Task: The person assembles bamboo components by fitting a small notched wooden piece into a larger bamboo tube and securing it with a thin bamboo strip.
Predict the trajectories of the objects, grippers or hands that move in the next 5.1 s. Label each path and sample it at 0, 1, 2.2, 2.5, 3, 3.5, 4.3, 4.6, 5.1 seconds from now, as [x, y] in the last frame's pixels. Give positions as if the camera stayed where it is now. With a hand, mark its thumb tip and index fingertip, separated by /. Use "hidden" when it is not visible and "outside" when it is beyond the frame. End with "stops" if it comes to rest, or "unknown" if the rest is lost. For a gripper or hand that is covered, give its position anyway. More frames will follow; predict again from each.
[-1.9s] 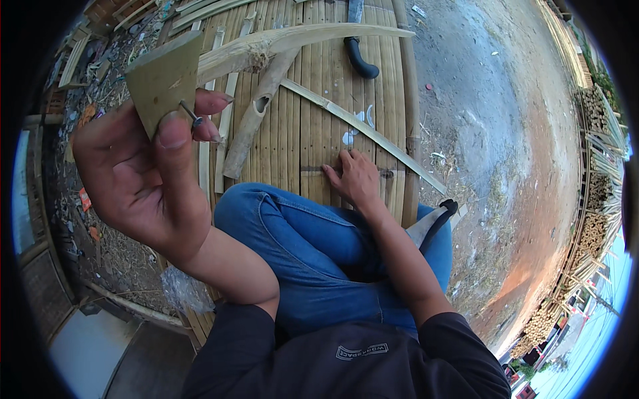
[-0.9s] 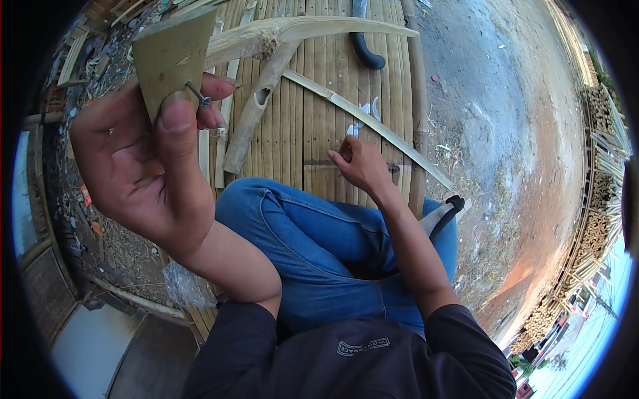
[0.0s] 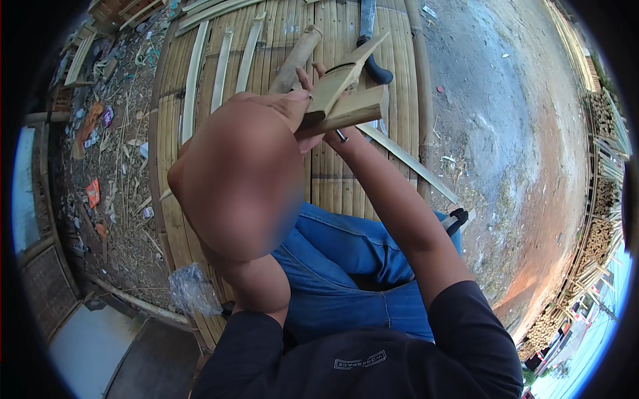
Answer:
pair of bamboo strips joined by a nail: [337, 100] [363, 126] [192, 112] [180, 150] [543, 258] [371, 202] [333, 142] [336, 141] [336, 136]
thick bamboo tube with a hole: [290, 70] [290, 70] [300, 56] [349, 70] [529, 255] [563, 267] [434, 200] [426, 174] [406, 156]
left hand: [307, 125]/[284, 96] [350, 141]/[336, 120] [163, 166]/[123, 137] [139, 214]/[92, 179] [506, 286]/[492, 273] [391, 185]/[374, 172] [338, 112]/[345, 118] stops
right hand: [306, 100]/[298, 74] [350, 173]/[370, 101] [268, 100]/[257, 87] [320, 116]/[308, 98] [491, 249]/[521, 230] [511, 284]/[542, 264] [431, 237]/[447, 202] [424, 213]/[438, 181] [403, 195]/[417, 167]

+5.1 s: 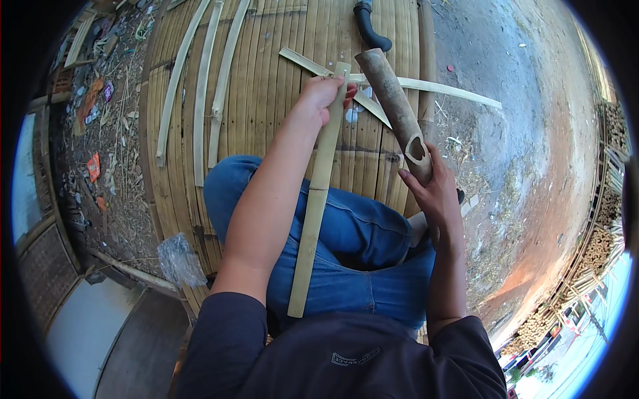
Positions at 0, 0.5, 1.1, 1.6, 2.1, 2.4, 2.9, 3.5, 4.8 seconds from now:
pair of bamboo strips joined by a nail: [335, 105] [321, 93] [268, 66] [279, 69] [283, 71] stops
thick bamboo tube with a hole: [407, 130] [425, 78] [386, 65] [382, 85] [386, 95] [383, 95] [383, 98] [385, 93] [374, 98]
left hand: [340, 77]/[347, 81] [325, 59]/[327, 65] [281, 44]/[282, 50] [292, 47]/[292, 53] [295, 48]/[294, 52] [293, 47]/[296, 56] [288, 51]/[291, 60] stops
right hand: [401, 172]/[420, 144] [427, 122]/[436, 95] [396, 104]/[400, 86] [388, 129]/[397, 111] [391, 139]/[399, 124] [388, 140]/[397, 125] [385, 142]/[396, 126] [385, 136]/[399, 121] [379, 143]/[392, 127]

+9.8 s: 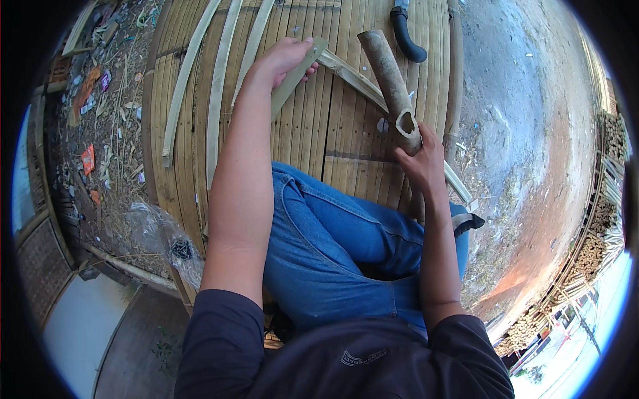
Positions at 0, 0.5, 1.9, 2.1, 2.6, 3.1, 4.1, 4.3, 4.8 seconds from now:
left hand: [313, 39]/[315, 52] [313, 39]/[314, 52] [308, 43]/[313, 52] [309, 42]/[314, 52] [311, 34]/[315, 43] [315, 41]/[313, 41] [316, 37]/[314, 38] [316, 37]/[314, 39] [317, 36]/[317, 42]

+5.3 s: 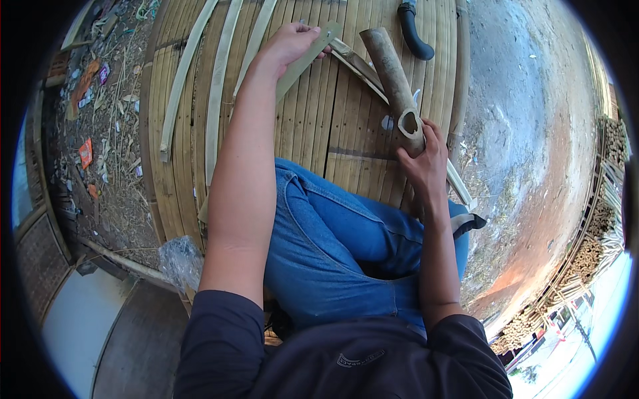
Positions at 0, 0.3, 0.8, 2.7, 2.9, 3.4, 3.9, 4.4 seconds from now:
pair of bamboo strips joined by a nail: [310, 54] [311, 53] [310, 50] [310, 36] [314, 37] stops
thick bamboo tube with a hole: [401, 102] [400, 103] [396, 104] [355, 124] stops
left hand: [321, 28]/[320, 35] [321, 29]/[320, 37] [318, 25]/[317, 34] [298, 29]/[295, 30] [301, 31]/[296, 26] [317, 38]/[306, 29] [318, 42]/[305, 32] [320, 36]/[306, 31]
right hand: [404, 148]/[418, 123] [403, 150]/[418, 124] [400, 153]/[414, 124] [372, 170]/[383, 147] stops

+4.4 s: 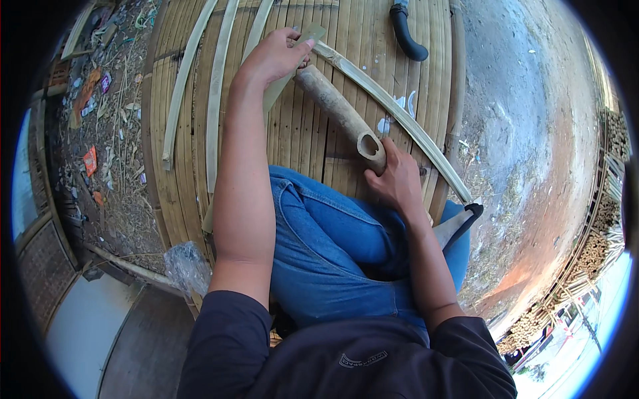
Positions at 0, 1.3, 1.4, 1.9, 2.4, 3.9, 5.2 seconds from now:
pair of bamboo strips joined by a nail: [309, 39] [306, 44] [306, 46] [305, 54] [305, 55] [301, 69] [298, 77]
thick bamboo tube with a hole: [353, 125] [354, 124] [353, 124] [410, 112] [429, 110] [361, 60] [353, 75]
left hand: [312, 43]/[299, 38] [306, 42]/[296, 36] [302, 42]/[295, 36] [311, 43]/[306, 40] [310, 44]/[307, 41] [320, 40]/[317, 50] [314, 54]/[311, 59]
right hand: [370, 170]/[383, 152] [370, 169]/[382, 150] [370, 171]/[382, 151] [403, 155]/[413, 138] [417, 149]/[434, 125] [367, 106]/[388, 83] [360, 125]/[380, 94]

